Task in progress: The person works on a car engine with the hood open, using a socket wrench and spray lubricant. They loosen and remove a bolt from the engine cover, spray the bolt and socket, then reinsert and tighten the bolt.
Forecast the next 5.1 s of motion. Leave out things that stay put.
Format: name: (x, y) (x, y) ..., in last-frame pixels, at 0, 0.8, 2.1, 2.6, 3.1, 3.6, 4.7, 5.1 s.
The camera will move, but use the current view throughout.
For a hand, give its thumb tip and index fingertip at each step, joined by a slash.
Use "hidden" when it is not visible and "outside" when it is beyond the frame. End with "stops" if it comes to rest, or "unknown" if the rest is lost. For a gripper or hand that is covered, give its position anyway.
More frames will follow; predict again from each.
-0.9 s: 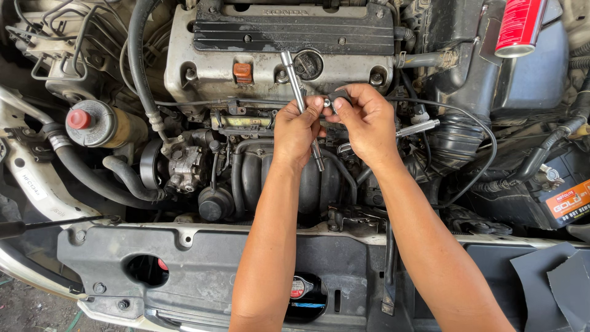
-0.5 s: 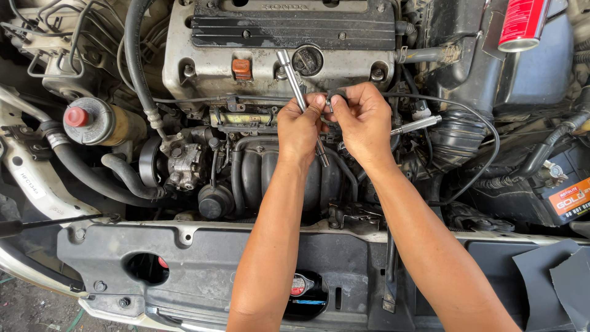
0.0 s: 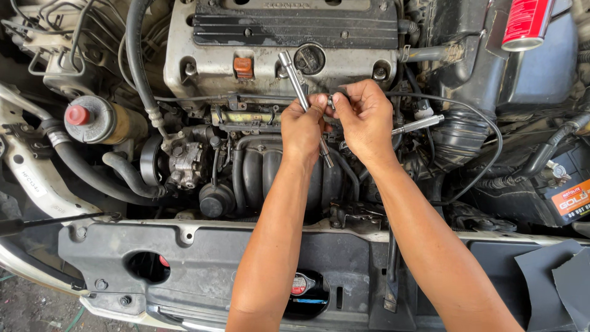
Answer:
chrome socket extension bar: (306, 108) (308, 109) (309, 105) (304, 105) (313, 102) (318, 102) (273, 90) (280, 89)
small metal bolt: (329, 101) (330, 101) (331, 104) (333, 98) (334, 92) hidden hidden (300, 81)
small dark sandpaper piece: (339, 93) (341, 90) (343, 93) (337, 94) (346, 89) (350, 85) outside outside
left hand: (322, 95)/(326, 100) (324, 95)/(327, 100) (327, 94)/(328, 104) (319, 86)/(325, 104) (329, 89)/(333, 97) (334, 97)/(335, 103) (293, 78)/(295, 86) (302, 83)/(302, 88)
right hand: (336, 95)/(341, 95) (336, 92)/(342, 91) (336, 95)/(341, 97) (331, 99)/(339, 98) (341, 93)/(347, 93) (344, 89)/(347, 91) outside (305, 79)/(300, 75)

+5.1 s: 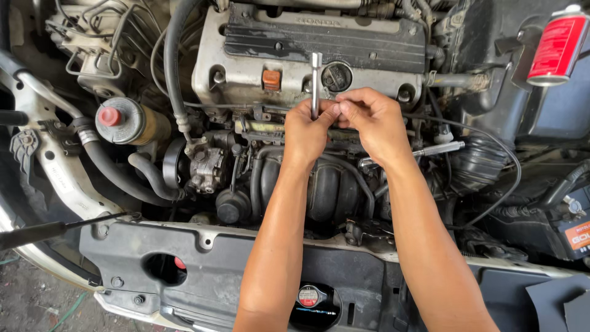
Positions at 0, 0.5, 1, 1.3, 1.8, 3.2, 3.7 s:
chrome socket extension bar: (314, 111) (305, 114) (315, 118) (316, 120) (318, 119) (318, 119) (331, 123)
small metal bolt: (336, 104) (364, 93) (362, 93) (353, 98) (352, 99) (336, 114) hidden
left hand: (337, 106)/(337, 111) (327, 105)/(314, 105) (332, 111)/(330, 115) (332, 111)/(334, 115) (339, 117)/(334, 123) (339, 119)/(329, 123) (347, 132)/(337, 133)
right hand: (342, 104)/(337, 99) (365, 94)/(362, 86) (358, 98)/(360, 91) (349, 104)/(354, 90) (350, 103)/(354, 92) (343, 117)/(339, 108) (344, 102)/(341, 113)

